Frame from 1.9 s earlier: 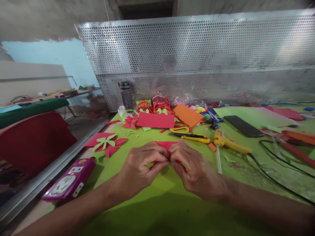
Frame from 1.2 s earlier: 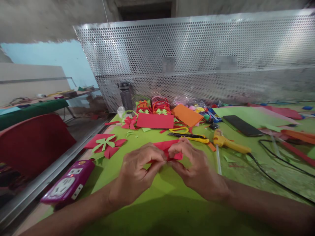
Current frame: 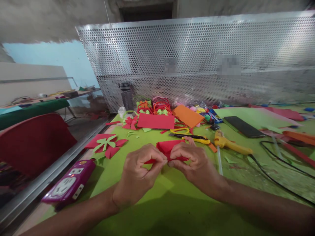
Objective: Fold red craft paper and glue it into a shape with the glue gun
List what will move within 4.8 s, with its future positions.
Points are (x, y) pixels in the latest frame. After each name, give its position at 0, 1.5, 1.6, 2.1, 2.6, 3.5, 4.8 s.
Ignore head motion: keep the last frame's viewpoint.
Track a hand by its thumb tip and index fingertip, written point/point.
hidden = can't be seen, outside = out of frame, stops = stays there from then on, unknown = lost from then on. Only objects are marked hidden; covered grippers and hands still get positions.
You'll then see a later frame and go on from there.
left hand: (165, 159)/(166, 167) (163, 156)/(167, 162) (163, 153)/(166, 158) (165, 158)/(167, 164) (165, 158)/(166, 164) (165, 159)/(168, 165) (167, 158)/(169, 145)
right hand: (168, 160)/(172, 166) (176, 153)/(174, 160) (177, 150)/(176, 159) (176, 158)/(170, 163) (176, 160)/(171, 162) (179, 158)/(173, 164) (181, 152)/(176, 158)

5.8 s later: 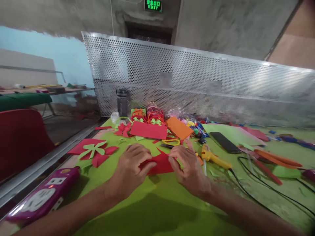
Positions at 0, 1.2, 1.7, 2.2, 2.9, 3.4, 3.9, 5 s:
folded red craft paper: (161, 163) (168, 159) (148, 146) (148, 149) (143, 153) stops
yellow hot glue gun: (211, 156) (211, 156) (195, 129) (182, 140) (183, 154) (183, 154) (182, 155) (190, 146)
left hand: (156, 159)/(152, 162) (164, 151)/(165, 154) (146, 137)/(147, 139) (146, 144)/(147, 146) (145, 144)/(145, 148) (145, 145)/(143, 151) unknown

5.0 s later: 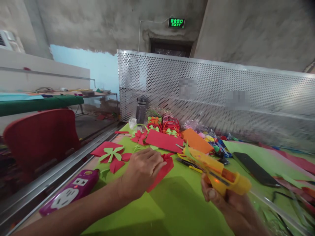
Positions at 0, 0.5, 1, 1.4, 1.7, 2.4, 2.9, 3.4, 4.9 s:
folded red craft paper: (163, 170) (167, 188) (181, 209) (182, 214) (182, 217) (182, 220) (192, 170) (184, 170) (186, 176)
yellow hot glue gun: (217, 170) (204, 155) (200, 165) (202, 169) (202, 169) (199, 170) (212, 163) (223, 158) (208, 173)
left hand: (166, 161)/(162, 167) (169, 164)/(167, 154) (184, 180)/(178, 181) (190, 186)/(183, 192) (189, 184)/(184, 190) (188, 181)/(185, 189) (173, 162)/(169, 164) (173, 168)/(169, 171) (185, 181)/(185, 185)
right hand: (206, 187)/(202, 184) (200, 165)/(202, 161) (190, 183)/(195, 160) (191, 185)/(195, 160) (191, 185)/(194, 162) (190, 185)/(191, 164) unknown

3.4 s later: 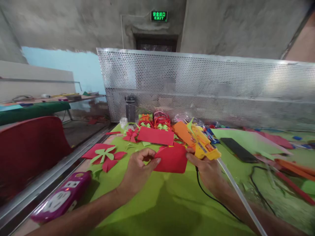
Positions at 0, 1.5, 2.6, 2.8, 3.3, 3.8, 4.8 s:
folded red craft paper: (171, 159) (171, 164) (165, 166) (167, 167) (167, 169) (173, 164) (171, 169)
yellow hot glue gun: (203, 143) (187, 158) (188, 152) (187, 154) (187, 157) (193, 153) (189, 156)
left hand: (160, 159)/(157, 162) (170, 168)/(171, 172) (173, 166)/(170, 161) (178, 173)/(173, 168) (177, 168)/(175, 168) (177, 177)/(171, 169) (178, 167)/(176, 169)
right hand: (187, 154)/(187, 150) (181, 167)/(183, 147) (183, 162)/(182, 145) (182, 162)/(182, 147) (182, 168)/(182, 148) (184, 163)/(187, 148) (182, 164)/(183, 149)

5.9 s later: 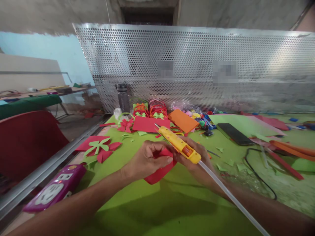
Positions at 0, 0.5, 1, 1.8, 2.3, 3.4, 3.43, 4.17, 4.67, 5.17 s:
folded red craft paper: (161, 167) (159, 164) (160, 165) (164, 159) (165, 160) stops
yellow hot glue gun: (180, 145) (182, 142) (183, 145) (182, 146) (178, 151) stops
left hand: (174, 161)/(173, 163) (172, 155)/(168, 158) (174, 158)/(169, 161) (175, 157)/(173, 158) (170, 158)/(174, 164) (168, 161)/(175, 165) (168, 161)/(176, 164) stops
right hand: (174, 153)/(174, 141) (175, 153)/(176, 149) (174, 155)/(175, 152) (174, 156)/(176, 152) (175, 161)/(170, 145) (173, 159)/(169, 152) (173, 159)/(169, 152) (173, 160)/(169, 149) (173, 158)/(168, 150) (174, 159)/(169, 153)

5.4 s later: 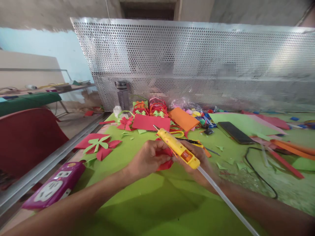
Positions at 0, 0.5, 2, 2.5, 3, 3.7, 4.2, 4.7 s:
folded red craft paper: (165, 159) (163, 161) (162, 163) (156, 150) (153, 150) (155, 159) (166, 152) (175, 154)
yellow hot glue gun: (178, 148) (178, 150) (178, 148) (182, 132) (181, 147) (178, 142) stops
left hand: (173, 159)/(176, 156) (173, 160)/(173, 157) (173, 160)/(171, 142) (160, 147)/(163, 132) (156, 146)/(159, 132) (163, 157)/(168, 142) (168, 149)/(169, 133) (173, 159)/(175, 149)
right hand: (172, 158)/(170, 151) (172, 159)/(170, 152) (172, 157)/(170, 140) (182, 141)/(181, 126) (192, 150)/(184, 142) (171, 161)/(168, 159) (172, 157)/(172, 162) (176, 155)/(176, 160)

